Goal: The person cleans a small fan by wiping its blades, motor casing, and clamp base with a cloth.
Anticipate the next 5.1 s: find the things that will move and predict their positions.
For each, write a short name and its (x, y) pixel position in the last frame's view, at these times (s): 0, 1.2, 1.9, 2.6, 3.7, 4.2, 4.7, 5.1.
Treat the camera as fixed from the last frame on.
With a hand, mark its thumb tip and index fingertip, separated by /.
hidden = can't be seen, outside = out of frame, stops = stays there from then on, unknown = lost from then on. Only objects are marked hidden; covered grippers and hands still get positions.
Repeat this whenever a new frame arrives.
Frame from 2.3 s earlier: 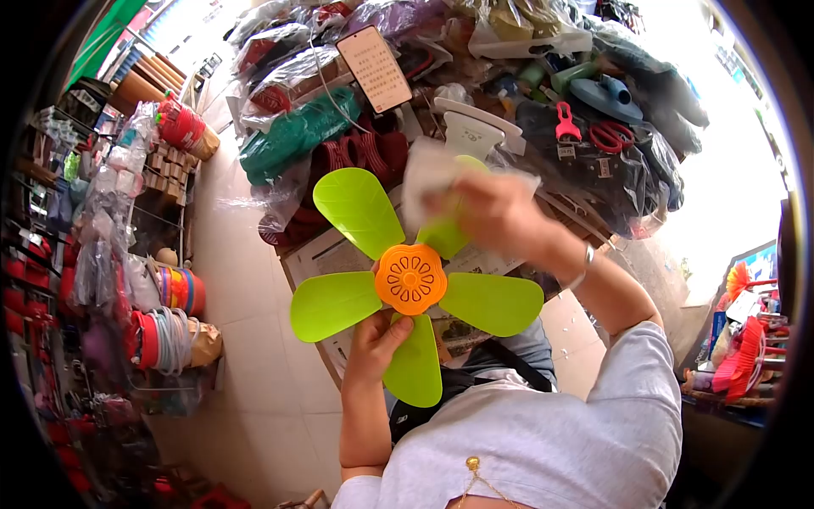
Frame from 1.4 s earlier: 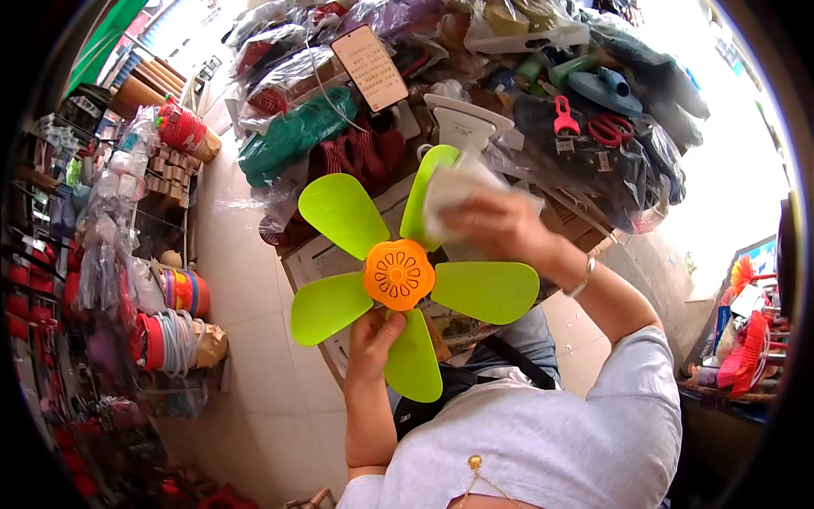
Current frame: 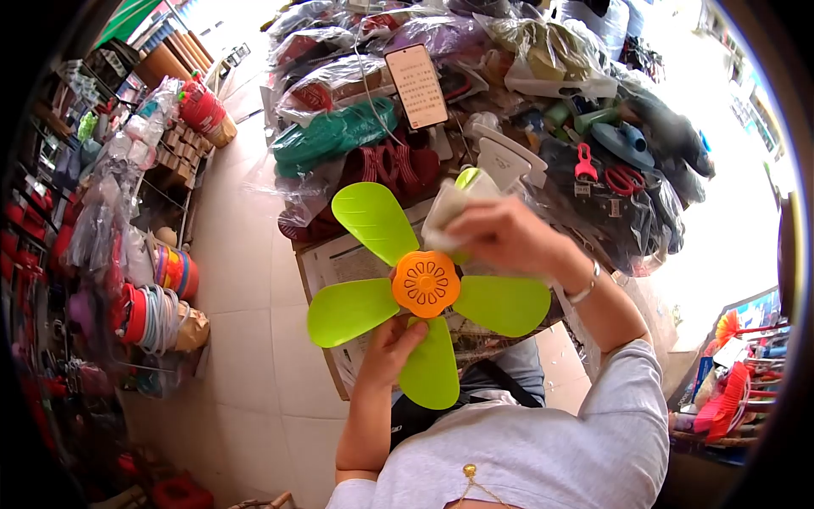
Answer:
small clip fan with green blades: (426, 282) (425, 282) (444, 294) (433, 279) (421, 273) (405, 269) (392, 263) (402, 275)
white cleaning cloth: (455, 210) (464, 221) (525, 252) hidden (517, 276) (557, 267) (503, 283) (490, 272)
left hand: (418, 322)/(412, 295) (421, 324)/(401, 275) (432, 332)/(411, 280) (429, 320)/(401, 270) (392, 315)/(392, 273) (375, 320)/(388, 272) (377, 306)/(370, 269) (391, 318)/(390, 294)
right hand: (468, 249)/(449, 235) (472, 260)/(458, 243) (430, 86)/(441, 61) (386, 104)/(440, 82) (525, 276)/(522, 237) (590, 251)/(583, 250) (511, 306)/(512, 294) (477, 288)/(482, 274)

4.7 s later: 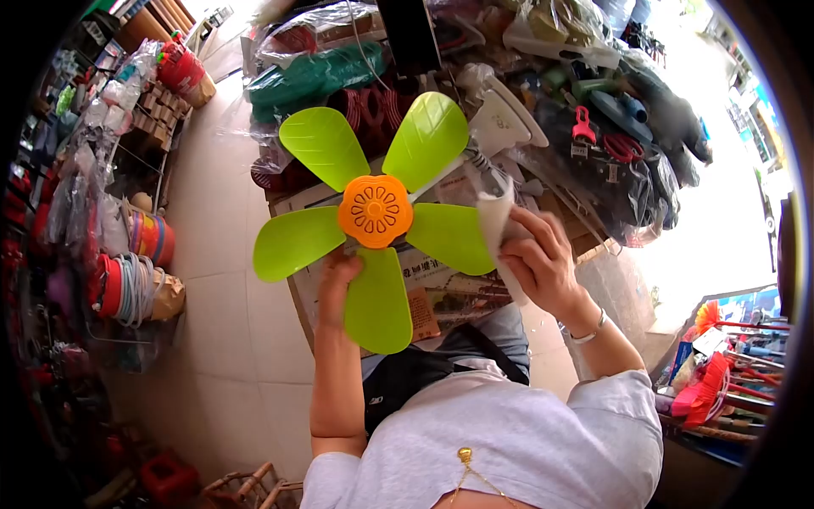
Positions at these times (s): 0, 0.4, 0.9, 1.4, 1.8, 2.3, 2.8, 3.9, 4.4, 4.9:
small clip fan with green blades: (375, 211) (385, 224) (388, 236) (394, 243) (392, 242) (391, 244) (389, 236) (392, 224) stops
white cleaning cloth: (500, 235) (484, 223) (505, 231) (519, 245) (507, 239) (513, 237) (515, 247) (445, 292) (431, 293) (433, 295)
left hand: (357, 258)/(350, 218) (372, 272)/(371, 247) (382, 282)/(375, 256) (383, 281)/(369, 253) (375, 278)/(375, 257) (381, 283)/(369, 255) (379, 279)/(364, 252) (347, 264)/(390, 242) (351, 270)/(381, 245) (345, 271)/(370, 242)
right hand: (505, 263)/(507, 249) (468, 243)/(475, 226) (479, 238)/(504, 222) (489, 248)/(512, 232) (468, 250)/(493, 236) (473, 244)/(497, 233) (484, 245)/(479, 233) (422, 305)/(396, 288) (410, 317)/(383, 298) (408, 336)/(382, 320)

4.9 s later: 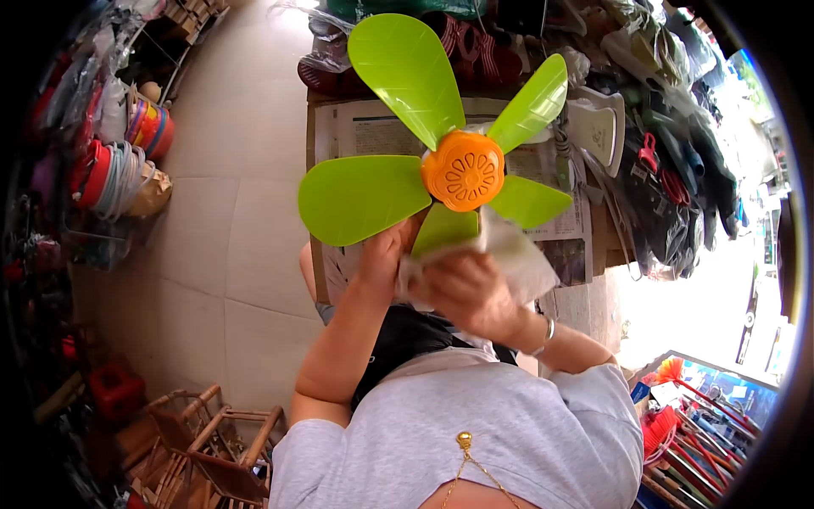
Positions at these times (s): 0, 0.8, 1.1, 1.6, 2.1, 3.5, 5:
small clip fan with green blades: (464, 171) (469, 155) (468, 162) (462, 174) (453, 173) (467, 171) (449, 155)
white cleaning cloth: (490, 261) (504, 190) (489, 197) (560, 153) (547, 153) (557, 116) (487, 193)
left hand: (392, 204)/(430, 180) (425, 229)/(437, 197) (430, 233)/(439, 209) (437, 231)/(445, 205) (437, 229)/(442, 202) (443, 229)/(449, 201) (274, 186)/(341, 135)
right hand: (437, 296)/(418, 271) (460, 215)/(441, 190) (447, 233)/(429, 229) (509, 151)/(508, 110) (474, 186)/(517, 110) (513, 109)/(518, 58) (418, 268)/(404, 212)

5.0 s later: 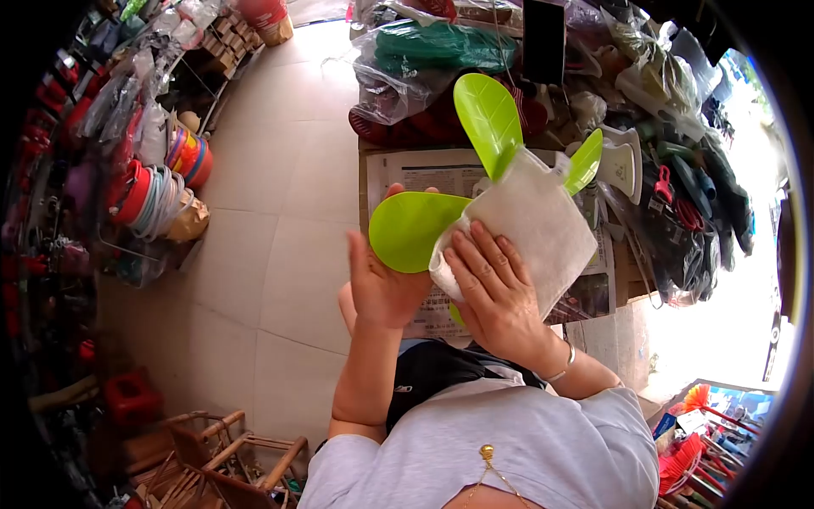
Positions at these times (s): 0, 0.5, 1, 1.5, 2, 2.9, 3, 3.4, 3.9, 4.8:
small clip fan with green blades: (490, 204) (501, 190) (505, 198) (522, 219) (518, 214) (568, 210) (529, 216) (497, 235) (500, 247) (499, 245)
white cleaning cloth: (521, 235) (516, 217) (514, 231) (588, 258) (596, 264) (657, 246) (626, 236) (624, 238) (544, 304) (560, 302)
left hand: (340, 226)/(398, 185) (336, 233)/(400, 193) (326, 245)/(401, 201) (404, 251)/(401, 201) (426, 251)/(430, 210) (391, 260)/(397, 255) (388, 292)/(387, 291) (406, 317)/(418, 299) (460, 327)/(462, 276) (437, 308)/(435, 278)
right hand: (463, 301)/(453, 253) (455, 286)/(447, 240) (449, 297)/(432, 262) (549, 253)/(566, 213) (572, 256)/(588, 231) (628, 249)/(653, 218) (564, 248)/(580, 204) (574, 250)/(565, 216) (531, 339)/(505, 327) (515, 328)/(509, 287)

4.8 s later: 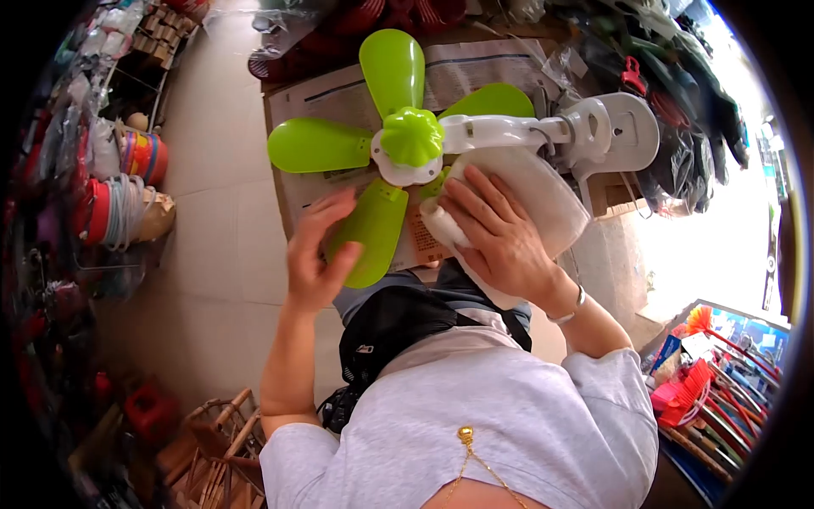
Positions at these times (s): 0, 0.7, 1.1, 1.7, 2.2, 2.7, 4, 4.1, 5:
white cleaning cloth: (515, 214) (541, 219) (527, 214) (521, 228) (531, 214) (541, 245) (450, 216) (437, 231) (442, 239)
left hand: (355, 241)/(345, 206) (428, 307)/(419, 304) (358, 349)/(359, 355) (325, 251)/(322, 240) (374, 231)/(372, 210) (372, 227)/(370, 214) (341, 215)/(354, 177) (328, 220)/(338, 179) (303, 215)/(310, 195)
right hand: (464, 252)/(444, 202) (493, 266)/(488, 218) (462, 255)/(448, 212) (484, 289)/(465, 268) (487, 260)/(476, 231) (509, 240)/(513, 207) (395, 272)/(372, 245) (385, 311)/(361, 291) (377, 320)/(368, 306)

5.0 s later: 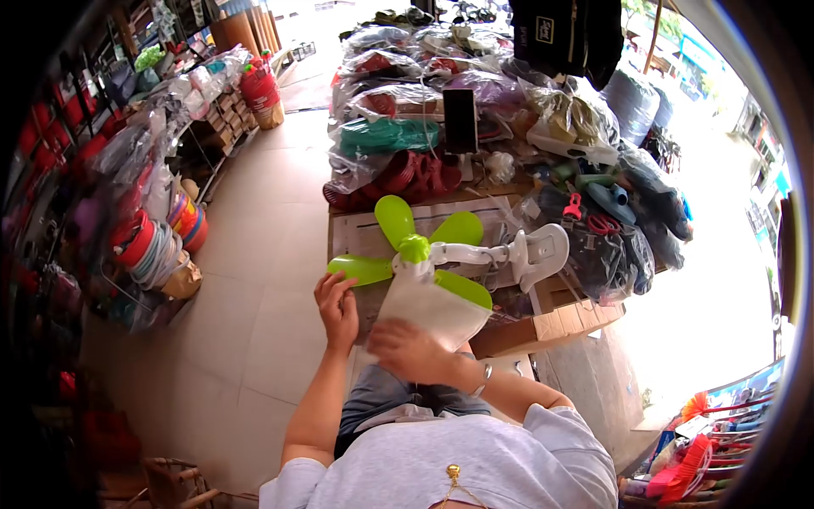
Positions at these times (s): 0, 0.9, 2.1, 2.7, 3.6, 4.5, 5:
small clip fan with green blades: (413, 260) (413, 260) (415, 262) (423, 277) (433, 272) (440, 267) (447, 267)
white cleaning cloth: (430, 316) (443, 307) (501, 302) (527, 303) (494, 297) (435, 310) (422, 321)
left hand: (345, 294)/(353, 282) (346, 291)/(354, 283) (351, 282)/(349, 261) (368, 334)/(359, 312) (397, 356)/(373, 316) (393, 343)/(369, 313) (388, 338)/(371, 312)
right hand: (381, 365)/(378, 354) (395, 339)/(390, 321) (464, 311)/(461, 291) (525, 265)/(531, 252) (479, 329)/(477, 306) (405, 330)/(404, 307) (386, 360)/(378, 337)

